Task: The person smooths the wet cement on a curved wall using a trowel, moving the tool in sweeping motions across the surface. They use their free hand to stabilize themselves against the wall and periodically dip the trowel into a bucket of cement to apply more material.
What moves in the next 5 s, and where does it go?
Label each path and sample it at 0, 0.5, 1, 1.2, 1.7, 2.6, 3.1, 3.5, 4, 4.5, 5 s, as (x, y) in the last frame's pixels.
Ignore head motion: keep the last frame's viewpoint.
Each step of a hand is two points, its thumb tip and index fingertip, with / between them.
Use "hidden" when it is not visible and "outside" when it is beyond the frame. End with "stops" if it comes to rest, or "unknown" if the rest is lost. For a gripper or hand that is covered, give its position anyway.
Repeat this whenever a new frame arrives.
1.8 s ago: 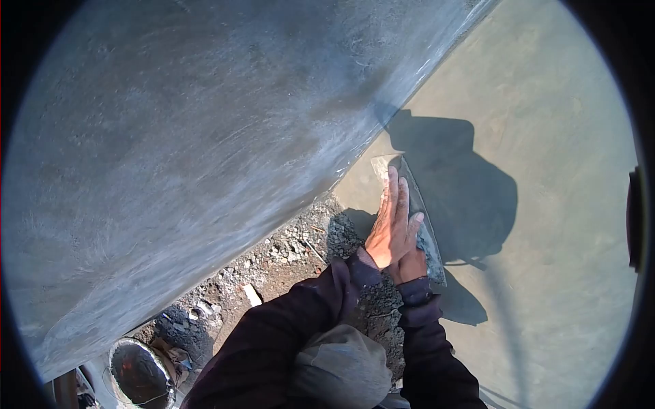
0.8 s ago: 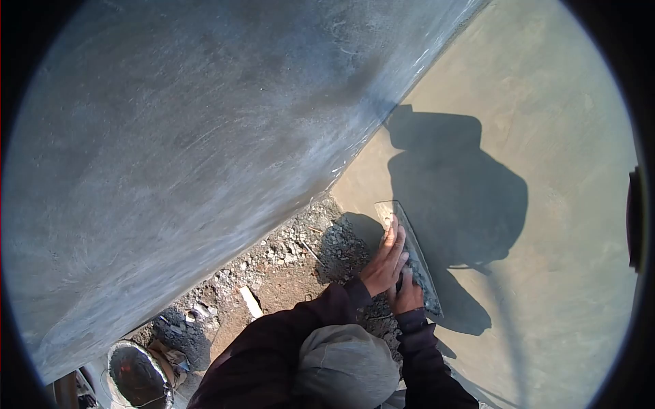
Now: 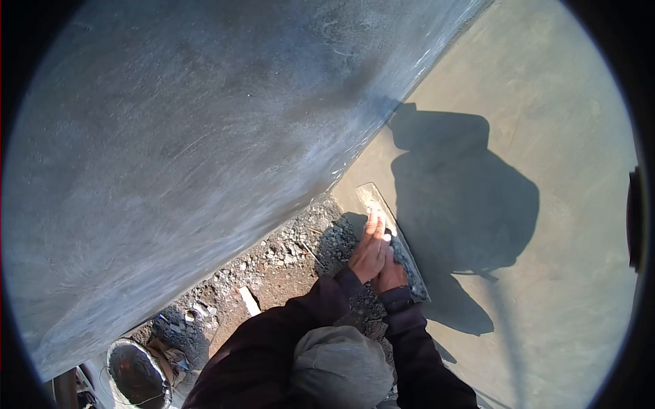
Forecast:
rectangular steel trowel: (395, 240) (372, 231) (557, 218) (429, 221) (454, 252) (505, 313) (503, 340) (508, 336) (522, 302) (480, 320) (485, 349)
left hand: (383, 237)/(376, 213) (362, 225)/(353, 210) (565, 274)/(593, 224) (437, 233)/(435, 196) (447, 257)/(461, 227) (500, 340)/(530, 310) (504, 359)/(527, 337) (504, 345)/(527, 326) (515, 335)/(539, 308) (482, 331)/(494, 310) (478, 354)/(496, 341)
right hand: (371, 262)/(381, 250) (355, 253)/(362, 242) (450, 242)/(480, 210) (400, 250)/(418, 228) (431, 279)/(443, 266) (476, 330)/(488, 321) (463, 331)/(473, 316) (469, 328)/(489, 312) (473, 328)/(487, 314) (456, 341)/(468, 329) (461, 359)/(474, 349)

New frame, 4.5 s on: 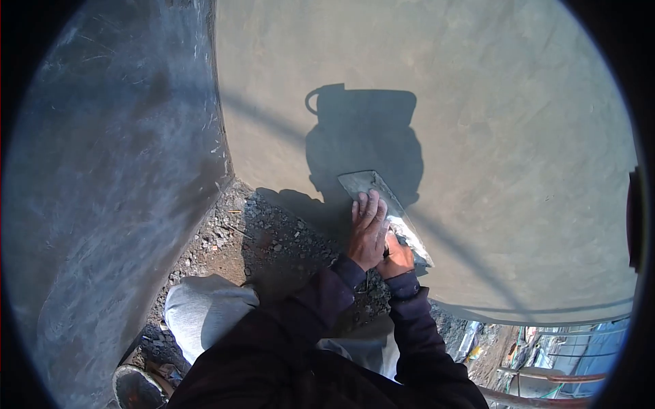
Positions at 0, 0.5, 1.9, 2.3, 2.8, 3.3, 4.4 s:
rectangular steel trowel: (387, 219) (418, 249) (384, 222) (381, 220) (331, 218) (353, 233) (331, 226)
left hand: (391, 227)/(389, 201) (413, 257)/(421, 235) (378, 230)/(373, 206) (377, 231)/(373, 209) (330, 217)/(323, 202) (352, 233)/(343, 216) (327, 228)/(319, 214)
right hand: (379, 250)/(384, 234) (401, 270)/(409, 255) (370, 252)/(375, 237) (368, 249)/(373, 237) (330, 240)/(336, 228) (346, 248)/(350, 236) (329, 246)/(334, 242)

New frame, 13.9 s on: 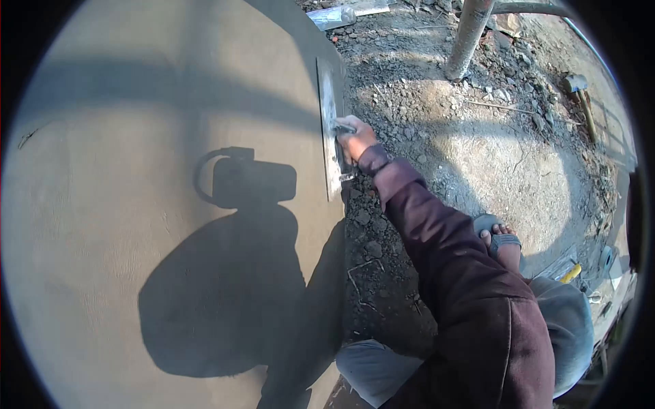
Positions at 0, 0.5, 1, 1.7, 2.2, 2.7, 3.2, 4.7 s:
rectangular steel trowel: hidden hidden (313, 196) (316, 335) hidden hidden hidden (288, 295)

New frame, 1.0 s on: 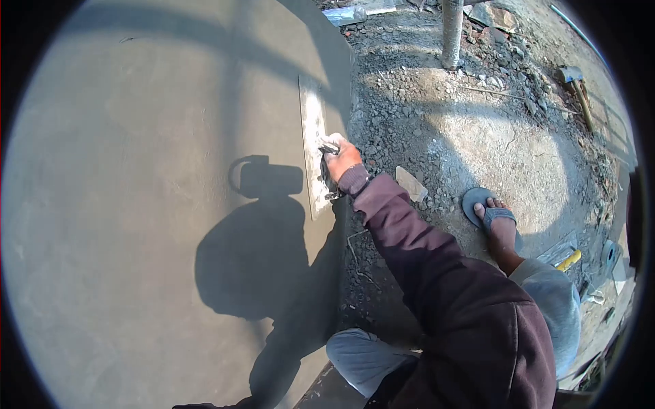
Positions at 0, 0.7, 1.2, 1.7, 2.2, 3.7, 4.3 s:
rectangular steel trowel: (316, 148) (309, 284) hidden hidden hidden (285, 226) (284, 304)
right hand: (326, 153)/(324, 143) (324, 276)/(319, 262) unknown

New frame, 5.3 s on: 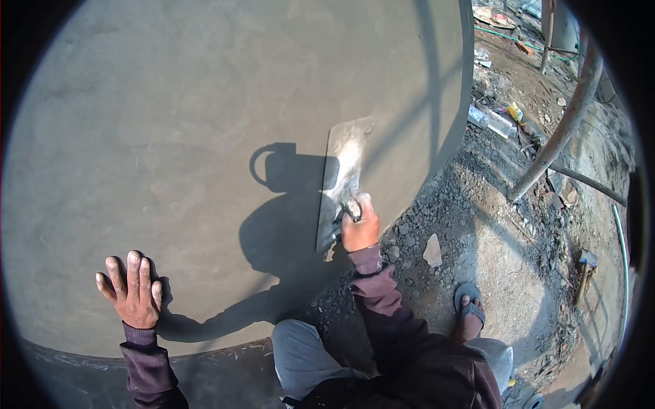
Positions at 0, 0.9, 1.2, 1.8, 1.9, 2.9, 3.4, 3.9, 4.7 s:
rectangular steel trowel: (343, 184) (310, 173) (318, 197) (427, 270) (400, 281) (225, 212) (166, 212) (145, 281) (193, 271)
left hand: (155, 282)/(143, 255) (136, 307)/(124, 288) (133, 314)/(117, 295) (119, 312)/(108, 297) (122, 308)/(109, 295) (108, 315)/(87, 300) (109, 314)/(89, 300) (110, 318)/(89, 306) (96, 339)/(75, 326)
right hand: (349, 212)/(351, 190) (318, 212)/(317, 187) (323, 234)/(324, 212) (427, 278)/(436, 275) (400, 290)/(410, 286) (237, 246)/(230, 222) (194, 260)/(182, 234) (173, 303)/(152, 288) (215, 293)/(203, 271)

